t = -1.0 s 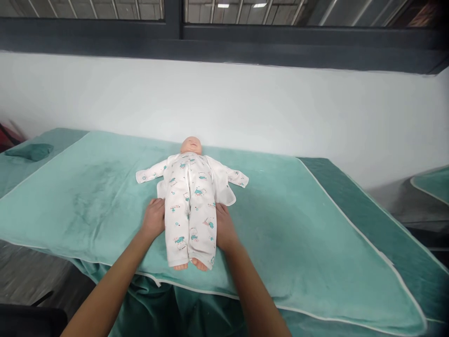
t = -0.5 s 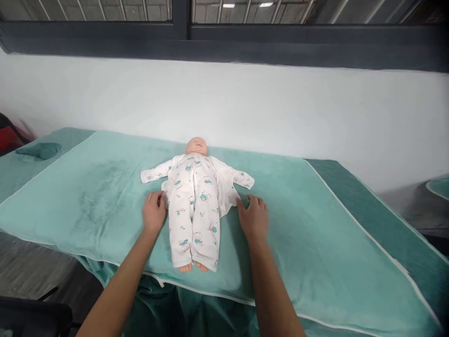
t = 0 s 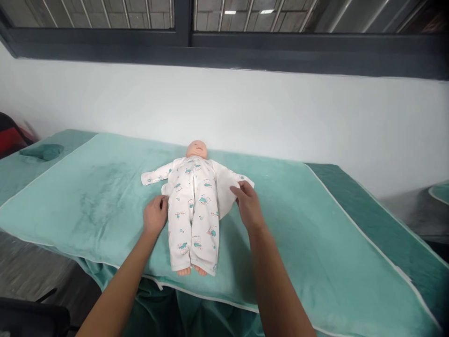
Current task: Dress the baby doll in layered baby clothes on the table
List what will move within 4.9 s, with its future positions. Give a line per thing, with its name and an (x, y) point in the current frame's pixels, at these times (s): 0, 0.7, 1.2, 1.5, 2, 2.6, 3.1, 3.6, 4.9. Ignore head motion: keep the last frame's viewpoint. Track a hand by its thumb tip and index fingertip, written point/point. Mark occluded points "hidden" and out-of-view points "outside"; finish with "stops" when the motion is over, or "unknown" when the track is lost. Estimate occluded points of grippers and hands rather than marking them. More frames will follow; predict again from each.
white baby shirt with teal print: (195, 176) (195, 179) (195, 178) (194, 184) (195, 182) (195, 183) (194, 184) (195, 187) (195, 188)
left hand: (166, 199)/(168, 199) (164, 199)/(168, 200) (168, 195)/(165, 191) (166, 197)/(161, 189) (184, 202)/(192, 201) (190, 188)/(191, 183) (182, 168)/(185, 168) (189, 158)/(190, 159) (196, 157)/(196, 154)
right hand: (230, 188)/(233, 192) (216, 208)/(217, 213) (219, 165)/(216, 176) (191, 166)/(199, 171) (199, 162)/(203, 169) (199, 162)/(203, 163) (200, 162)/(205, 164) (207, 157)/(205, 160) (202, 155)/(199, 156)

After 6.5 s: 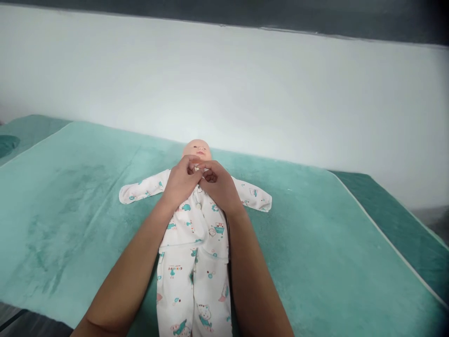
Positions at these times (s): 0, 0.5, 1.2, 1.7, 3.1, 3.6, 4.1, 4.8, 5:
left hand: (202, 170)/(201, 161) (197, 169)/(201, 165) (192, 176)/(192, 181) (196, 187)/(194, 190) (199, 179)/(197, 178) (201, 182)/(193, 180) (199, 185)/(188, 181) (191, 198)/(192, 196) (192, 213)/(192, 213)
right hand: (200, 178)/(197, 169) (204, 171)/(204, 164) (202, 186)/(216, 194) (204, 199)/(212, 202) (202, 183)/(205, 190) (198, 188)/(201, 185) (196, 193)/(201, 186) (199, 193)/(216, 196) (195, 214)/(213, 219)

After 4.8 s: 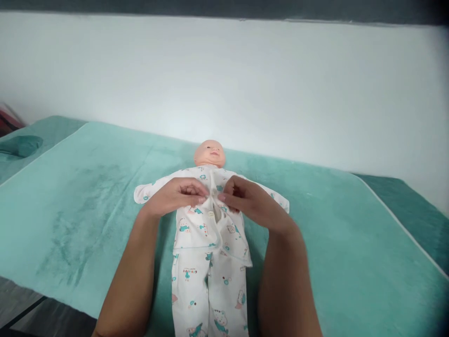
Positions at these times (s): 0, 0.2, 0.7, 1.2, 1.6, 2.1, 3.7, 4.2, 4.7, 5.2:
left hand: (208, 201)/(208, 200) (209, 217)/(208, 217) (213, 225)/(208, 224) (222, 213)/(215, 214) (221, 216)/(213, 215) (224, 220)/(215, 212) (173, 258)/(175, 248) (168, 261)/(166, 262) (152, 241)/(155, 250) (149, 204)/(146, 187)
right hand: (217, 197)/(233, 200) (212, 218)/(231, 224) (227, 216)/(230, 217) (223, 213)/(225, 216) (221, 216)/(221, 215) (215, 226)/(223, 219) unknown

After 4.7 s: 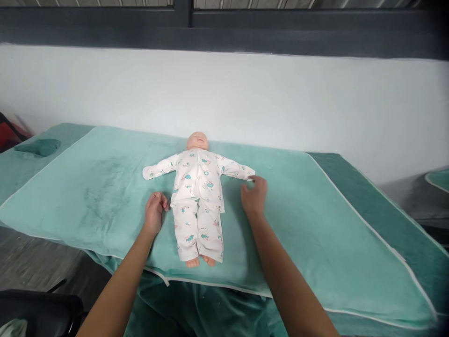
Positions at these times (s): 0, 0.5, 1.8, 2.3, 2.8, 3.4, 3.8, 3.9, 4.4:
left hand: (161, 195)/(163, 202) (155, 180)/(152, 168) (143, 178)/(146, 169) (143, 178)/(143, 169) (142, 179)/(142, 170) (145, 178)/(145, 170) stops
right hand: (245, 187)/(246, 180) (250, 172)/(253, 169) (226, 185)/(224, 176) unknown

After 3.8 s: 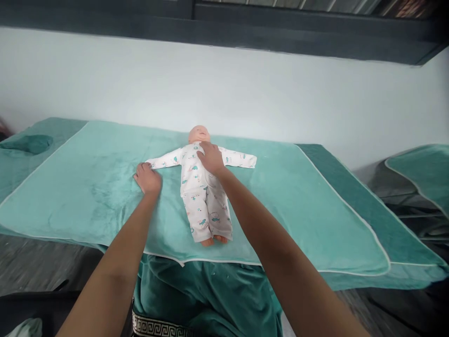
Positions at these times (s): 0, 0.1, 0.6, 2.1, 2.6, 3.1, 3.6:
white baby pants with teal print: (207, 213) (207, 213) (207, 213) (215, 213) (218, 220) (226, 225) (238, 223)
left hand: (151, 172)/(151, 165) (151, 172)/(151, 165) (152, 172)/(152, 165) (201, 244)/(206, 224) (187, 249)/(192, 232) (174, 227)/(176, 221) (189, 177)/(184, 169)
right hand: (200, 151)/(198, 145) (200, 153)/(198, 145) (203, 152)/(204, 147) (210, 238)/(205, 236) (215, 246)/(213, 237) (234, 249)/(231, 250) (226, 173)/(223, 174)

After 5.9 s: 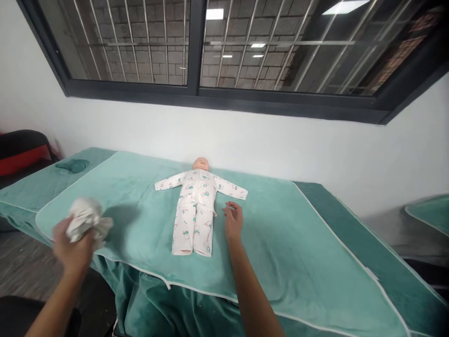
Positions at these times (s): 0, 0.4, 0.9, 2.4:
cream patterned baby garment: (87, 222) (183, 220) (240, 223) (252, 207)
left hand: (93, 225)/(74, 217) (176, 217)/(172, 203) (173, 238)/(171, 225) (200, 172)/(206, 169)
right hand: (227, 206)/(227, 204) (179, 240)/(194, 205) (242, 233)/(258, 216) (208, 175)/(206, 168)

